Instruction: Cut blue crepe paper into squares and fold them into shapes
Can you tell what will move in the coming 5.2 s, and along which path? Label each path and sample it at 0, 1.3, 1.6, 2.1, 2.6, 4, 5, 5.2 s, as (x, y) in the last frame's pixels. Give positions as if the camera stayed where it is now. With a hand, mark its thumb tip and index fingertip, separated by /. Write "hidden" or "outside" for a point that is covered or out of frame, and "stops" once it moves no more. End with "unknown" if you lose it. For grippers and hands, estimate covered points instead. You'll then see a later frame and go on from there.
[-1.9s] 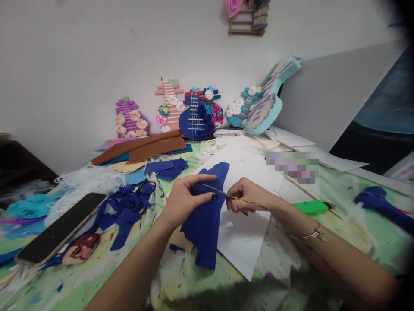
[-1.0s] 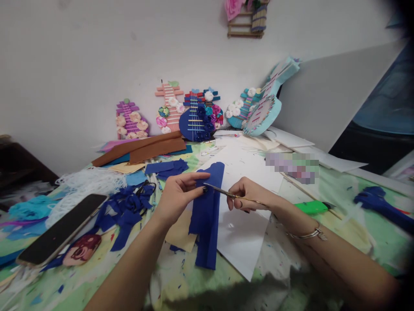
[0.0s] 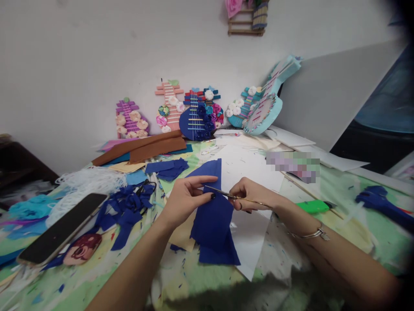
gold-handled scissors: (237, 199) (236, 199) (237, 193) (243, 181) (237, 192) (246, 181) (233, 201) (232, 201)
large blue crepe paper sheet: (212, 216) (213, 215) (205, 211) (192, 187) (197, 232) (210, 190) (193, 191) (193, 192)
left hand: (217, 196)/(217, 180) (216, 196)/(217, 179) (210, 189)/(207, 169) (173, 177)/(163, 154) (218, 202)/(210, 169) (233, 203)/(226, 177) (200, 177)/(195, 171) (202, 179)/(201, 174)
right hand: (230, 210)/(237, 211) (228, 211)/(237, 212) (229, 201)/(230, 205) (230, 176)/(227, 187) (222, 198)/(220, 197) (235, 173)/(237, 182) (216, 209)/(225, 210) (217, 213)/(224, 212)

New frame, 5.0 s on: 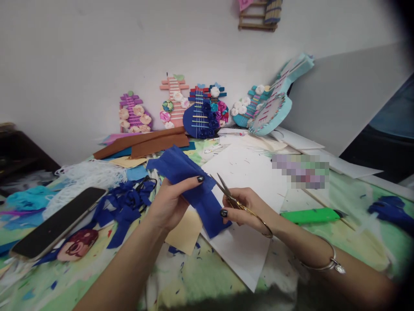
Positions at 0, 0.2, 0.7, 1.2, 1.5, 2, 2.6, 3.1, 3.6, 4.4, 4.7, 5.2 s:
large blue crepe paper sheet: (195, 192) (196, 193) (197, 192) (195, 193) (195, 193) (195, 193) (195, 193) (195, 192) (197, 192) (203, 195) stops
left hand: (204, 178)/(199, 171) (206, 179)/(205, 174) (207, 177)/(203, 174) (206, 177)/(201, 175) (208, 178)/(203, 175) (208, 178)/(204, 174) (208, 178)/(204, 175) (206, 178)/(203, 175) (203, 174)/(200, 173) (213, 180)/(211, 177) stops
right hand: (220, 213)/(228, 214) (221, 217)/(228, 216) (219, 210)/(227, 213) (218, 213)/(228, 215) (218, 214)/(229, 216) (216, 212)/(231, 218) (215, 210)/(234, 218) (215, 215)/(232, 219) (215, 218)/(228, 218) (215, 210)/(231, 218) (216, 207)/(228, 218) (217, 204)/(228, 216)

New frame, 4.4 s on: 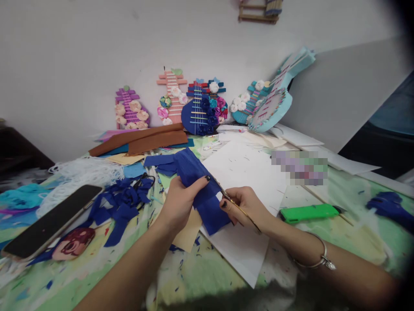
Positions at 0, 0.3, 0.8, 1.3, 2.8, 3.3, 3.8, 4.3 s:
gold-handled scissors: (232, 202) (232, 202) (232, 200) (237, 196) (230, 203) stops
right hand: (215, 207)/(230, 215) (215, 204)/(228, 215) (216, 201)/(228, 213) (222, 197)/(223, 201) (211, 203)/(230, 209) (209, 205)/(228, 210) (210, 210)/(228, 210) (209, 204)/(227, 208)

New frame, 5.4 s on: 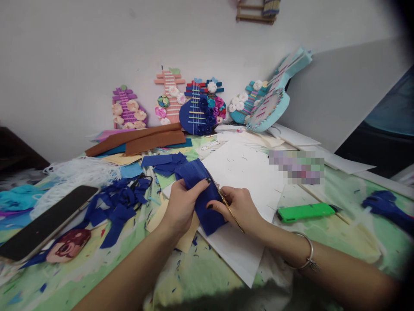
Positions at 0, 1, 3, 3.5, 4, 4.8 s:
gold-handled scissors: (224, 201) (238, 186) (270, 172) stops
large blue crepe paper sheet: (202, 196) (205, 193) (151, 190) (24, 229) (67, 227) (67, 227)
left hand: (213, 179)/(211, 176) (211, 179)/(205, 174) (156, 136)/(157, 136) (119, 154)/(119, 155) (162, 148)/(162, 149) (178, 158)/(179, 158)
right hand: (204, 204)/(221, 209) (222, 189)/(223, 192) (229, 186)/(224, 183) (225, 190)/(220, 187) (222, 197)/(216, 192) (224, 195)/(217, 187)

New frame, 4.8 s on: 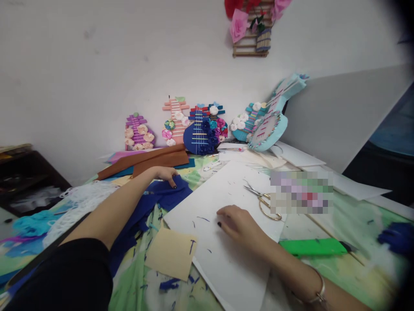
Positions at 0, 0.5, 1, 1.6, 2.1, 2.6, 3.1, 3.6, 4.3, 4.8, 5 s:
stack of blue crepe paper squares: (171, 192) (174, 182) (194, 176) (160, 209) (219, 195) (236, 176) (237, 185) (228, 191) (227, 203) (236, 200) (234, 203)
blue crepe paper squares: hidden hidden hidden hidden (187, 213) (191, 210) (195, 207) (189, 223) (202, 221) (193, 209) (193, 209)
left hand: (181, 180)/(181, 179) (179, 171)/(181, 171) (196, 167)/(195, 163) (158, 198)/(155, 198) (181, 192)/(183, 192) unknown
right hand: (223, 224)/(217, 215) (206, 249)/(195, 240) (215, 206)/(220, 182) (174, 199)/(175, 199) (220, 192)/(219, 188) (243, 175)/(241, 175) (242, 178)/(241, 180) (236, 189)/(234, 189) (234, 196)/(231, 195) (248, 213)/(233, 196) (242, 207)/(234, 196)

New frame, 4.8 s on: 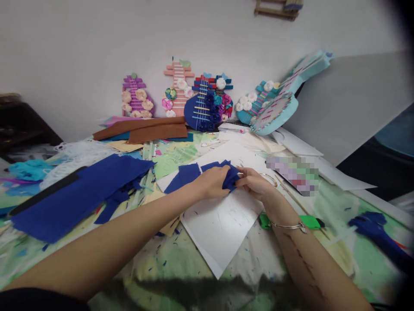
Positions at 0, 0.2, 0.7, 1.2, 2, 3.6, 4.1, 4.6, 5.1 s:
stack of blue crepe paper squares: (228, 176) (226, 178) (226, 180) (226, 181) (224, 177) (224, 196) stops
left hand: (234, 186)/(232, 175) (233, 181)/(231, 175) (228, 179)/(229, 175) (230, 174)/(228, 171) (229, 168)/(228, 165) unknown
right hand: (238, 187)/(226, 171) (233, 181)/(227, 171) (229, 173)/(226, 172) (229, 173)/(225, 173) (231, 178)/(227, 168) unknown

